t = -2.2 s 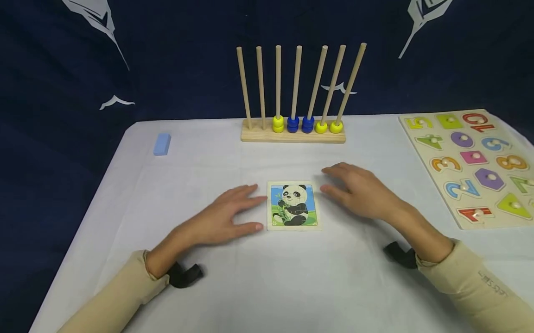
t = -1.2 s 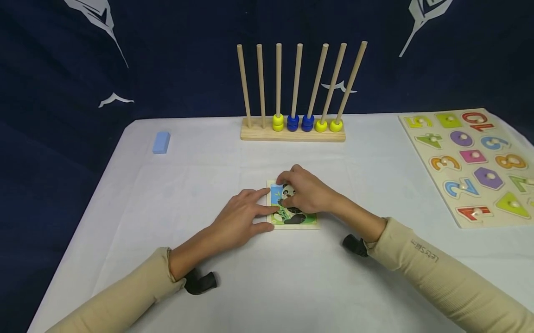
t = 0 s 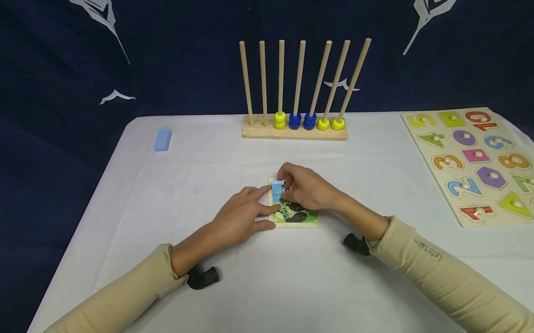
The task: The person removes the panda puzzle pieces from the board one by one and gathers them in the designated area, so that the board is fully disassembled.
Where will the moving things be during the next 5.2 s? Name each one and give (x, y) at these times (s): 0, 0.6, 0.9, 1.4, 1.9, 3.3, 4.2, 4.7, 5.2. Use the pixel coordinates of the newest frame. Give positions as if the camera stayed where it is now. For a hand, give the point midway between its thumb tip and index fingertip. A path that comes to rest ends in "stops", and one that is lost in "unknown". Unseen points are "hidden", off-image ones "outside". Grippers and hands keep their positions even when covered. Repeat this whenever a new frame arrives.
blue sky corner puzzle piece: (279, 189) (279, 187) (279, 187) (279, 184) (302, 184) (332, 186) (332, 187) hidden hidden
right hand: (287, 190) (286, 188) (286, 187) (287, 181) (310, 180) (336, 186) (338, 186) (322, 183) (293, 192)

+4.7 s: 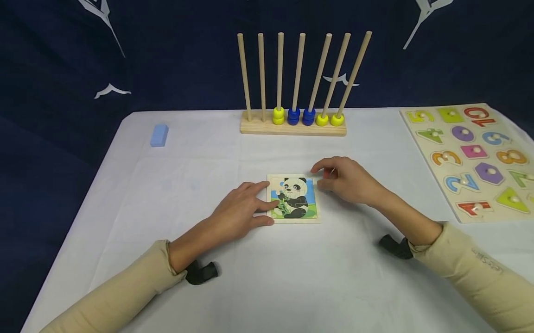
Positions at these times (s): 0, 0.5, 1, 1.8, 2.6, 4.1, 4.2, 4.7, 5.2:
panda face puzzle piece: (292, 185) (292, 185) (291, 186) (290, 186) (291, 183) (290, 182) (291, 183) (307, 184) (339, 182)
right hand: (321, 179) (292, 188) (291, 190) (292, 191) (295, 185) (299, 182) (301, 182) (317, 182) (345, 180)

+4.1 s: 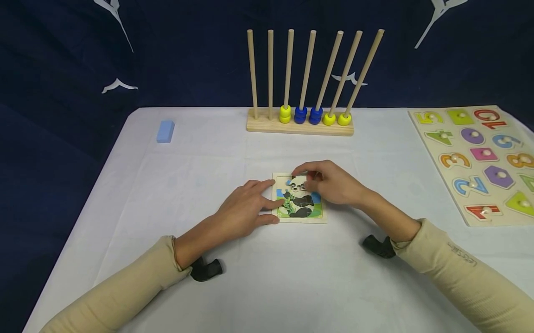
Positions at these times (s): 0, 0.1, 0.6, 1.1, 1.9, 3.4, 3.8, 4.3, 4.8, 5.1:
panda face puzzle piece: (298, 181) (299, 182) (315, 184) (347, 183) (359, 182) (358, 182) (358, 183) (361, 181) stops
right hand: (305, 181) (307, 181) (323, 182) (352, 180) (363, 182) (363, 182) (362, 183) (341, 182) (314, 190) (315, 191)

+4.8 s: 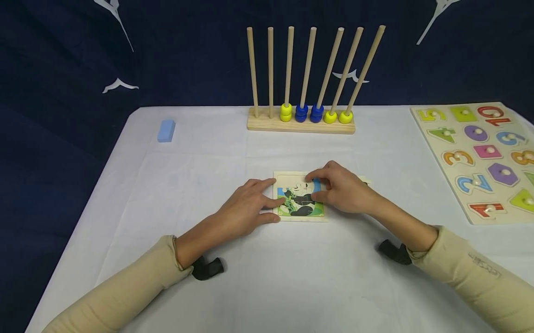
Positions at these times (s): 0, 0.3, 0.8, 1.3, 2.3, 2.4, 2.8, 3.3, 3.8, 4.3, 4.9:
panda ear and sky puzzle piece: (314, 183) (314, 183) (314, 183) (314, 183) (314, 182) (314, 181) (314, 181) (313, 181) (312, 179) (315, 179) (342, 179)
right hand: (315, 189) (316, 190) (316, 191) (316, 191) (315, 185) (315, 184) (315, 184) (314, 183) (314, 180) (318, 180) (347, 178)

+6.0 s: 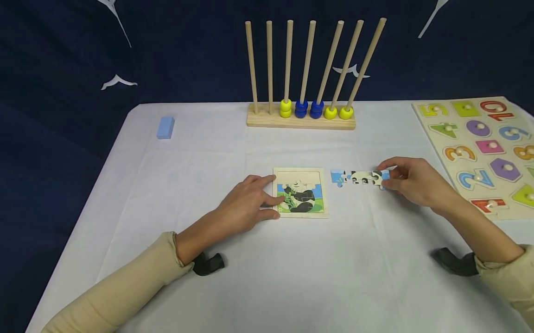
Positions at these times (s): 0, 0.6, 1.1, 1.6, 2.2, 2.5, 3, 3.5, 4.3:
right hand: (384, 176) (383, 176) (383, 176) (362, 179) (302, 191) (295, 192) (295, 193) (296, 192) (297, 187)

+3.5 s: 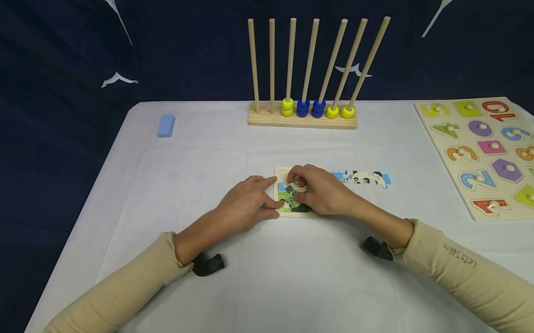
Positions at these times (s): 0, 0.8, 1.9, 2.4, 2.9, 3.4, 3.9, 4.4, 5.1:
bamboo and sky puzzle piece: (286, 190) (287, 189) (330, 190) (343, 194) (343, 194) (343, 194) (343, 194) hidden hidden
left hand: (285, 212) (286, 212) (285, 211) (285, 211) (285, 211) (285, 200) stops
right hand: (298, 192) (299, 187) (343, 187) (357, 193) (356, 193) (351, 197) (349, 195) (323, 193) (305, 192)

